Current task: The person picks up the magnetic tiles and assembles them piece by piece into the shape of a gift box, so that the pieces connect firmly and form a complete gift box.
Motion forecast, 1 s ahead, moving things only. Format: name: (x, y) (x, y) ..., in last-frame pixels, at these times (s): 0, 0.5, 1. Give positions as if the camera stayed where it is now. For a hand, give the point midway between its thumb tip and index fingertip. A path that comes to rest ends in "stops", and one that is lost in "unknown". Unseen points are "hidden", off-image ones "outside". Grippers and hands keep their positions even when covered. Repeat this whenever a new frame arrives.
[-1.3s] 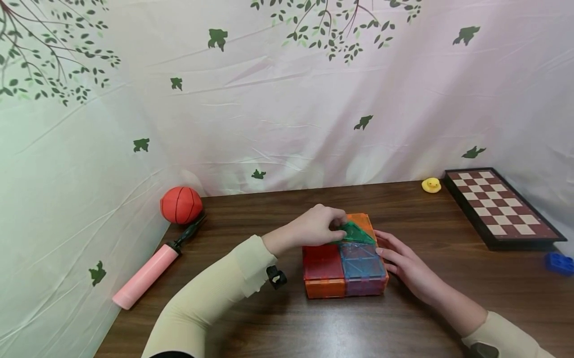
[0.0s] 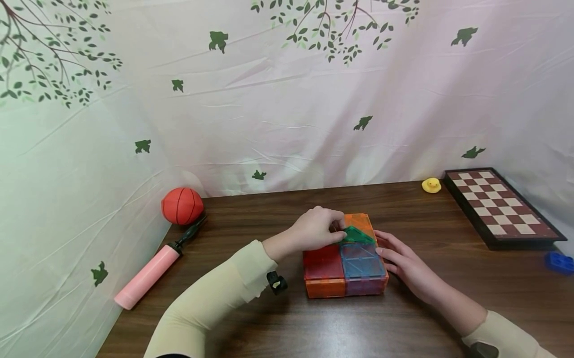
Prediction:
left hand: (351, 236) (353, 235) (298, 229)

